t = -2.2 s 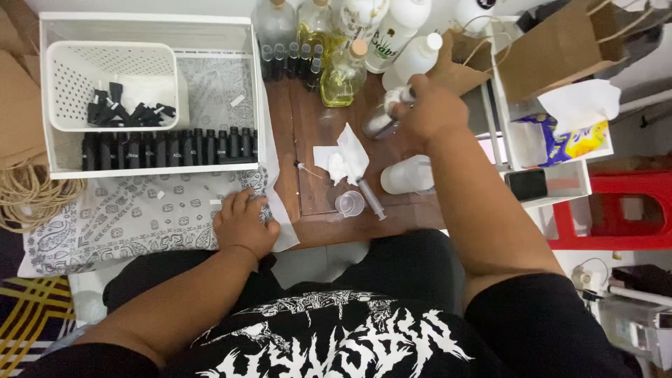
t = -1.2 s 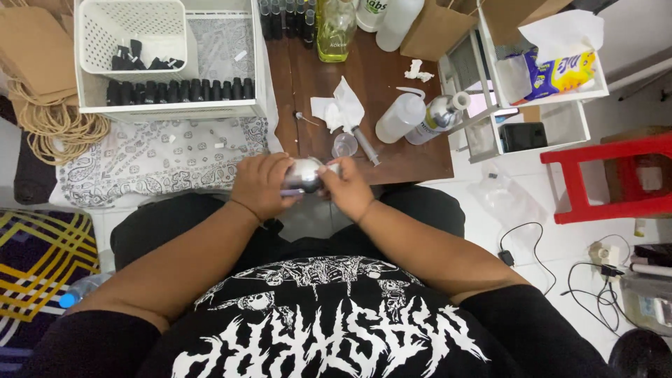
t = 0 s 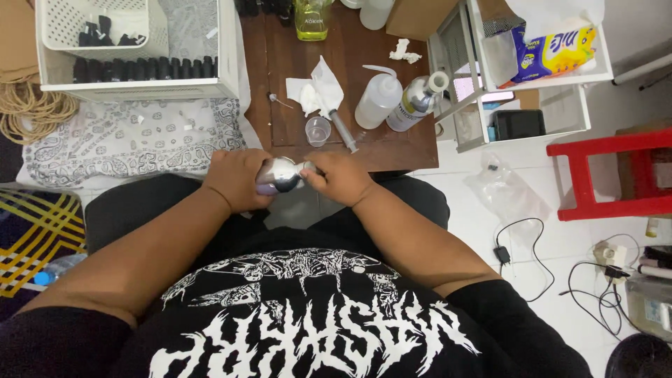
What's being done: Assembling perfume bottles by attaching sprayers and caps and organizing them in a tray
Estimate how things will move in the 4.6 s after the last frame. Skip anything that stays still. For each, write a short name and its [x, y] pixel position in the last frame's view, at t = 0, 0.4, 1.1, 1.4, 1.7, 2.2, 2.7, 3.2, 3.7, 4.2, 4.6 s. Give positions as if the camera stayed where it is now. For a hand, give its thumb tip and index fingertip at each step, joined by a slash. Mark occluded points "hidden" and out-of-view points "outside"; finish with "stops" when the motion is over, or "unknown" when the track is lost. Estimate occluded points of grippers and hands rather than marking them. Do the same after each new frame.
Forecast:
aluminium bottle with purple label: [273, 176] [276, 168] [282, 172] [286, 166] [279, 140] [278, 132] stops
white bottle stopper: [309, 168] [314, 164] [323, 157] [327, 154] [372, 120] [370, 122] [373, 129] [369, 137] stops
left hand: [271, 197]/[268, 161] [274, 189]/[271, 151] [278, 198]/[285, 157] [281, 193]/[286, 155] [278, 168]/[272, 129] [277, 159]/[269, 115] stops
right hand: [304, 172]/[302, 159] [312, 169]/[311, 166] [321, 173]/[318, 156] [322, 160]/[320, 139] [366, 123]/[375, 112] [366, 126]/[373, 116] [368, 131]/[373, 126] [364, 141]/[369, 134] stops

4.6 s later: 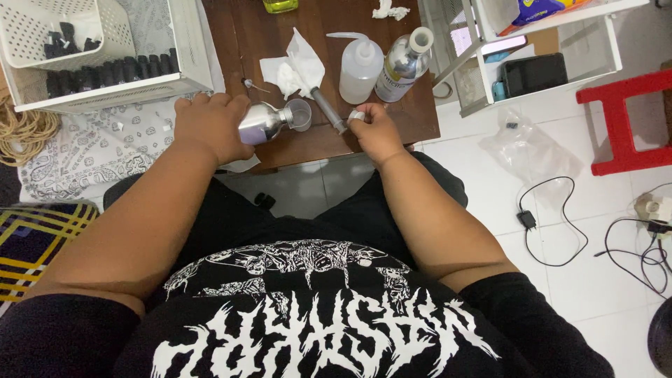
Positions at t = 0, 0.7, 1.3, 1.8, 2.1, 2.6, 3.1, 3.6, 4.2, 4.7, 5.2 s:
aluminium bottle with purple label: [255, 124] [256, 123] [257, 122] [256, 122] [255, 120] [255, 118] [253, 116] [249, 121] [240, 139] [244, 140] [222, 147]
white bottle stopper: [356, 116] [357, 116] [358, 117] [359, 117] [359, 117] [360, 117] [361, 117] [362, 115] [345, 116] [261, 129] [211, 136]
left hand: [254, 148]/[244, 107] [253, 147]/[245, 104] [252, 145]/[245, 101] [251, 146]/[245, 101] [250, 145]/[244, 98] [251, 146]/[244, 99] [251, 145]/[240, 96] [269, 140]/[230, 101] [262, 161]/[234, 120] [254, 168]/[227, 121] [249, 169]/[235, 125]
right hand: [351, 120]/[357, 111] [352, 124]/[356, 113] [353, 123]/[358, 114] [353, 123]/[358, 115] [353, 123]/[359, 116] [353, 123]/[359, 115] [356, 123]/[361, 115] [357, 117]/[361, 111] [340, 122]/[352, 104] [258, 141]/[254, 114] [211, 145]/[197, 123]

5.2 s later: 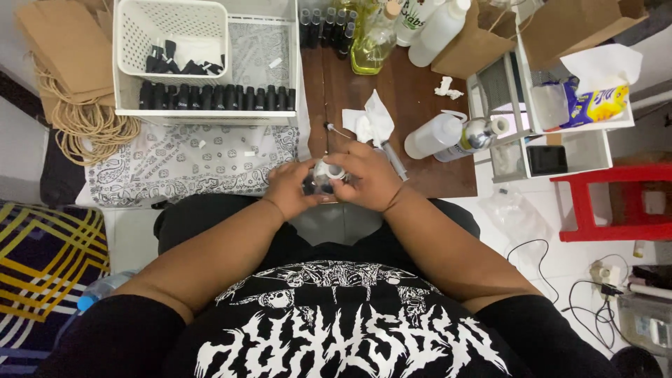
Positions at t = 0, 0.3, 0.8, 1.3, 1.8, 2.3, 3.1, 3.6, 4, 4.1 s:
right hand: [332, 179]/[326, 159] [335, 177]/[328, 159] [336, 180]/[328, 162] [336, 185]/[330, 163] [334, 192]/[338, 164] [334, 185]/[340, 159] [337, 189]/[339, 158] [349, 168]/[345, 145] [355, 157]/[359, 169] [346, 165]/[344, 154]

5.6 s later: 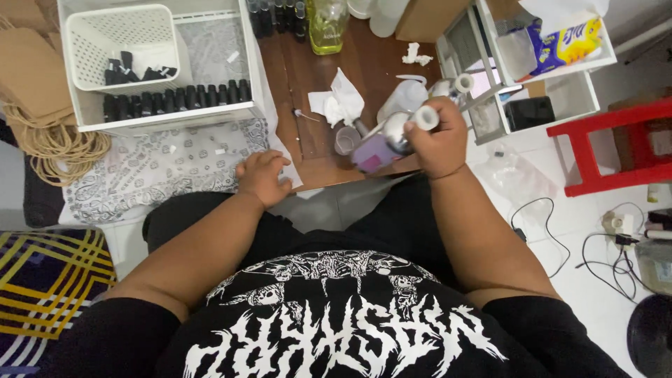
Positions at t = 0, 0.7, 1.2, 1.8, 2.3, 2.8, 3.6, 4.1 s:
aluminium bottle with purple label: [386, 143] [445, 132] [440, 131] [413, 130] stops
white bottle stopper: [426, 118] [473, 118] [473, 126] stops
small clear measuring cup: [346, 141] [346, 141] [346, 141] [344, 141] [306, 140] [296, 138] stops
translucent squeeze wash bottle: [402, 100] [402, 100] [402, 100] [402, 100] [402, 100] [402, 100] [382, 103] [362, 92]
left hand: [292, 183]/[288, 164] [287, 179]/[283, 168] [289, 177]/[284, 170] [288, 193]/[287, 186] [275, 199]/[277, 193] [266, 196]/[260, 170] [265, 194]/[248, 163] [264, 193]/[246, 161]
right hand: [408, 124]/[423, 116] [459, 118]/[475, 116] [456, 120]/[479, 113] [332, 165]/[345, 122] [306, 154]/[302, 119] [346, 131]/[361, 127] [368, 114]/[390, 95] [349, 101]/[340, 86]

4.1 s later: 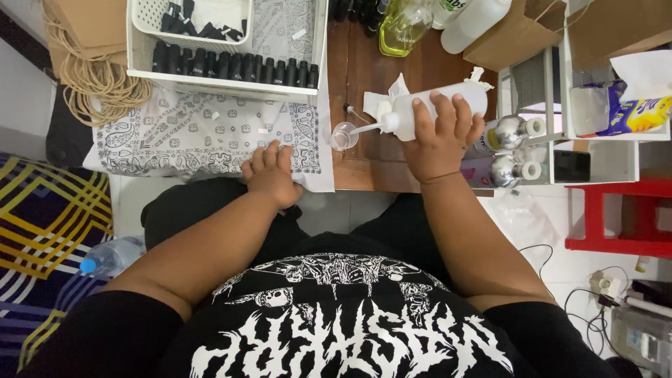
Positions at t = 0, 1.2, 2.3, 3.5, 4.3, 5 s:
translucent squeeze wash bottle: [436, 111] [478, 87] [494, 84] [455, 114] stops
left hand: [298, 183]/[286, 145] [301, 187]/[290, 147] [300, 187]/[289, 149] [299, 185]/[285, 148] [298, 186]/[283, 147] [340, 163]/[319, 118]
right hand: [416, 116]/[416, 100] [417, 106]/[460, 77] [458, 85]/[489, 68] [438, 115]/[476, 97] [404, 168]/[423, 151] [409, 193]/[418, 187]

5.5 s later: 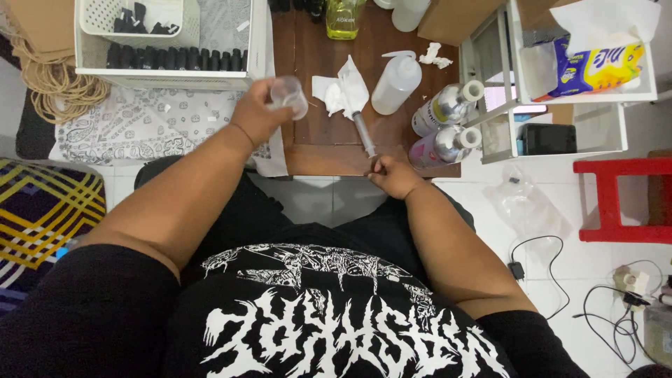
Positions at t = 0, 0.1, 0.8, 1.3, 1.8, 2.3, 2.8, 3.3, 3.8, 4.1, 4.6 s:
small clear measuring cup: [288, 97] [288, 85] [284, 61] [302, 108] [291, 138] [294, 137] [294, 137] [311, 131] [325, 116] [333, 113] [306, 121]
small black perfume bottle: hidden hidden hidden hidden hidden hidden hidden hidden [202, 47] [217, 89] [250, 173]
left hand: [298, 109]/[283, 89] [296, 97]/[285, 71] [283, 78]/[284, 21] [303, 134]/[303, 84] [298, 155]/[289, 127] [218, 84]/[208, 74] [198, 66]/[187, 68] [209, 65]/[191, 78] [209, 55]/[204, 50] [214, 89]/[234, 76] [252, 161]/[278, 151]
right hand: [369, 177]/[376, 173] [369, 176]/[377, 173] [371, 177]/[377, 174] [375, 167]/[382, 163] [349, 168]/[350, 146] [328, 161]/[327, 135] [294, 167]/[308, 120] [304, 146]/[310, 121] [318, 134]/[328, 101] [326, 133]/[341, 90] [302, 149]/[318, 82]

